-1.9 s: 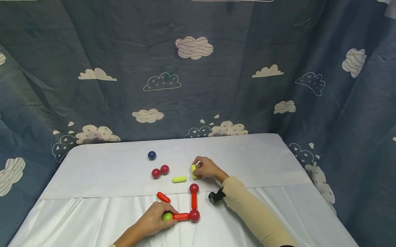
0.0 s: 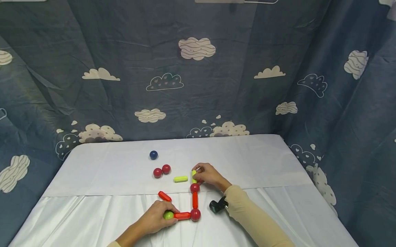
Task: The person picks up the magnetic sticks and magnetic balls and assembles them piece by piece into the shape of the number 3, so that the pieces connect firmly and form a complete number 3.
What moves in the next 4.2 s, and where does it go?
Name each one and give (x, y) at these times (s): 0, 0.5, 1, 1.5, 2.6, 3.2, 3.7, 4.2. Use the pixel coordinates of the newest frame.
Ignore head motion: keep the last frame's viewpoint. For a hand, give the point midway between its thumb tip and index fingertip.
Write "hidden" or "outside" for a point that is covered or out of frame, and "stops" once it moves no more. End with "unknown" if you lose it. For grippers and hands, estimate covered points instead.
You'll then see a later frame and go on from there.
red magnetic ball: (166, 169) (166, 169) (166, 169) (166, 169) (166, 169) (169, 166) (179, 159) (187, 159)
right hand: (199, 174) (198, 174) (198, 171) (189, 159) (172, 169) (174, 166) (183, 159) (191, 159)

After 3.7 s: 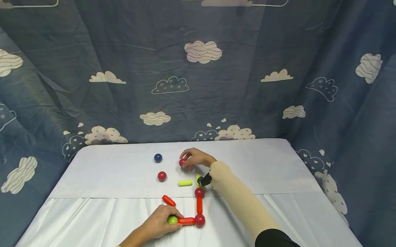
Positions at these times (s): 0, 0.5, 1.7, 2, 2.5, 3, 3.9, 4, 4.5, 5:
red magnetic ball: (183, 163) (192, 163) (198, 169) stops
right hand: (188, 163) (195, 163) (201, 169) (201, 170) (201, 170) (202, 169) (207, 177) (207, 177) stops

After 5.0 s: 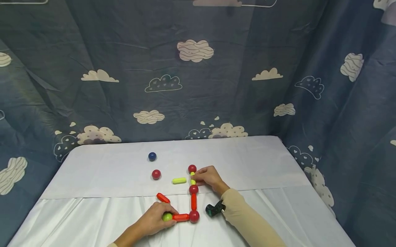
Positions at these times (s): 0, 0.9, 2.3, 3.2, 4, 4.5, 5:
yellow magnetic stick: (179, 180) (179, 180) (180, 180) (180, 169) stops
left hand: (184, 218) (182, 199) (185, 181) (185, 169) (187, 170) (177, 167) (167, 168)

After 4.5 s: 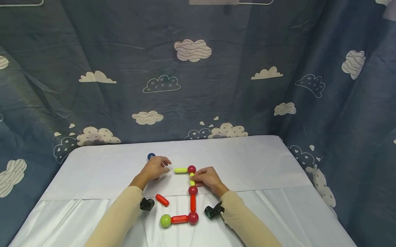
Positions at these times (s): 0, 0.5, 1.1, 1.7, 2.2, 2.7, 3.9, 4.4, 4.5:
red magnetic ball: (154, 175) (154, 175) (155, 175) (155, 175) (157, 174) (163, 172) (170, 171) stops
left hand: (176, 167) (166, 169) (166, 174) (165, 174) (165, 173) (171, 172) (178, 170) stops

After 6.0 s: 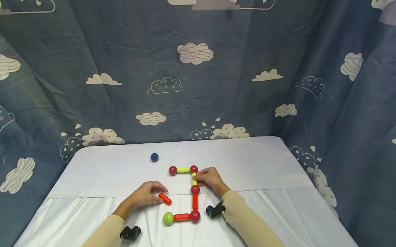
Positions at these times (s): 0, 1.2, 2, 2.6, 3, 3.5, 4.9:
red magnetic stick: (165, 199) (167, 193) (176, 188) (181, 189) stops
left hand: (172, 195) (174, 193) (183, 189) (187, 189) (189, 189) (189, 188) (160, 157)

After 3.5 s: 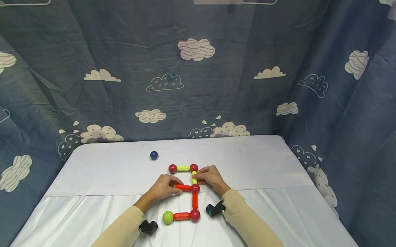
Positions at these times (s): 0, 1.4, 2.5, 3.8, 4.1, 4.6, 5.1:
blue magnetic ball: (154, 155) (154, 155) (156, 157) (160, 180) (163, 185) (166, 186) (172, 186)
left hand: (189, 187) (159, 156) (163, 156) (167, 181) (170, 185) (174, 186) (179, 187)

